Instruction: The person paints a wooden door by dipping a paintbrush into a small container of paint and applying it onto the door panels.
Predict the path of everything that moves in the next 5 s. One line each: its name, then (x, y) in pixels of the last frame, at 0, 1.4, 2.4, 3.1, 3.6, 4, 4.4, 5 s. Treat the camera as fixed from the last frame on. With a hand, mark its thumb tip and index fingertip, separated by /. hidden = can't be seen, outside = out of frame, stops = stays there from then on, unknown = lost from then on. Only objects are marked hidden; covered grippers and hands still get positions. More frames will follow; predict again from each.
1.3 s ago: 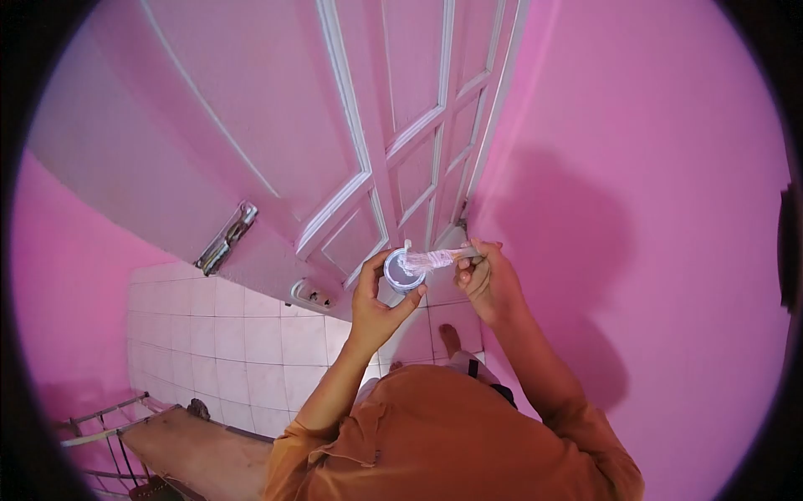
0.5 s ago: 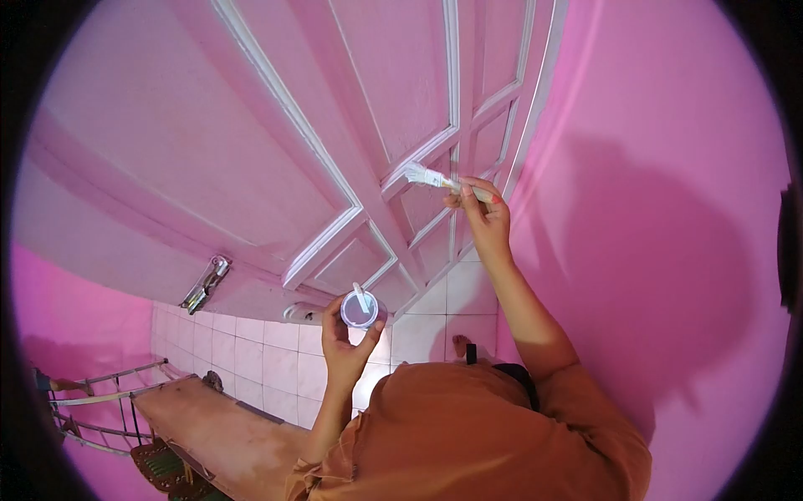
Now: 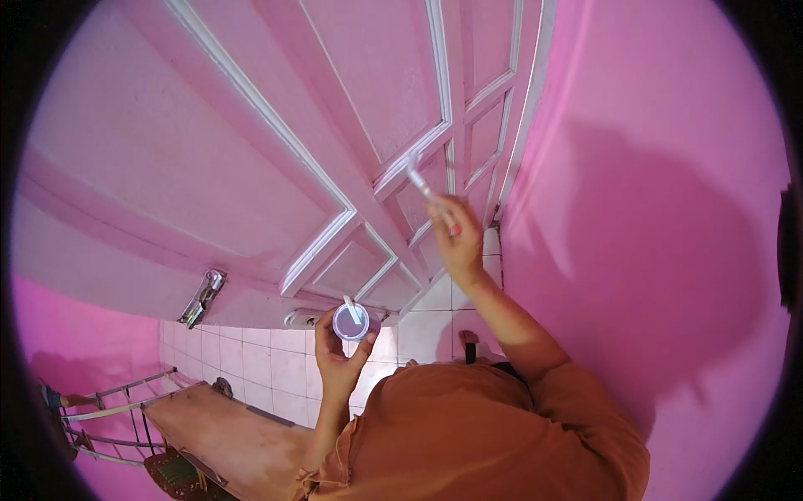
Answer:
small round paint container: hidden (347, 326) (340, 337) (340, 334) (343, 324) (353, 302) (359, 303) (365, 288)
paintbrush with red-tipped wooden handle: (432, 195) (460, 168) (407, 140) (406, 151) (420, 132) (370, 292) (350, 300) (397, 261)
right hand: (433, 213)/(437, 197) (468, 183)/(469, 172) (419, 168)/(418, 147) (417, 174)/(416, 152) (439, 158)/(437, 138) (391, 290)/(390, 283) (350, 307)/(356, 297) (412, 236)/(409, 243)

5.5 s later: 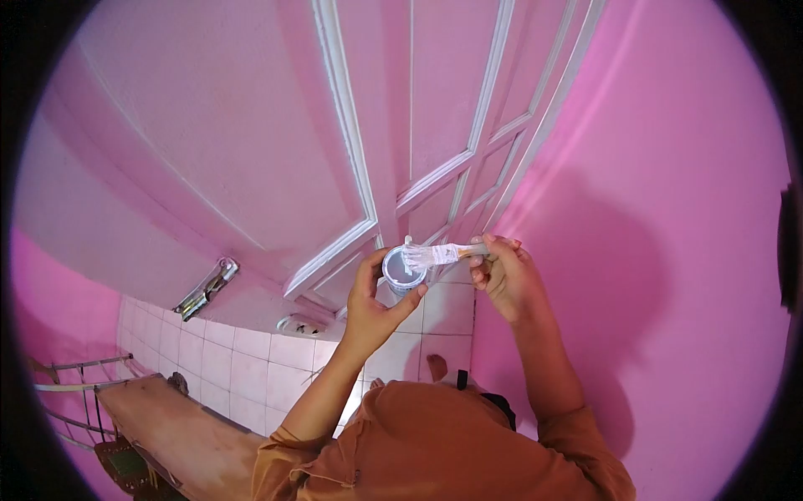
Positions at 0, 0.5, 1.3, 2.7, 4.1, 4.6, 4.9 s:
small round paint container: (405, 269) (414, 255) (372, 303) (372, 315) stops
paintbrush with red-tipped wooden handle: (462, 252) (500, 175) (478, 159) (482, 174) (458, 199) (510, 169) (481, 173)
left hand: (423, 291)/(395, 251) (432, 277)/(406, 240) (394, 324)/(361, 287) (394, 333)/(364, 299) stops
right hand: (491, 234)/(477, 241) (525, 174)/(514, 170) (484, 172)/(481, 159) (487, 191)/(492, 179) (461, 219)/(465, 204) (511, 188)/(517, 174) (481, 197)/(483, 182)

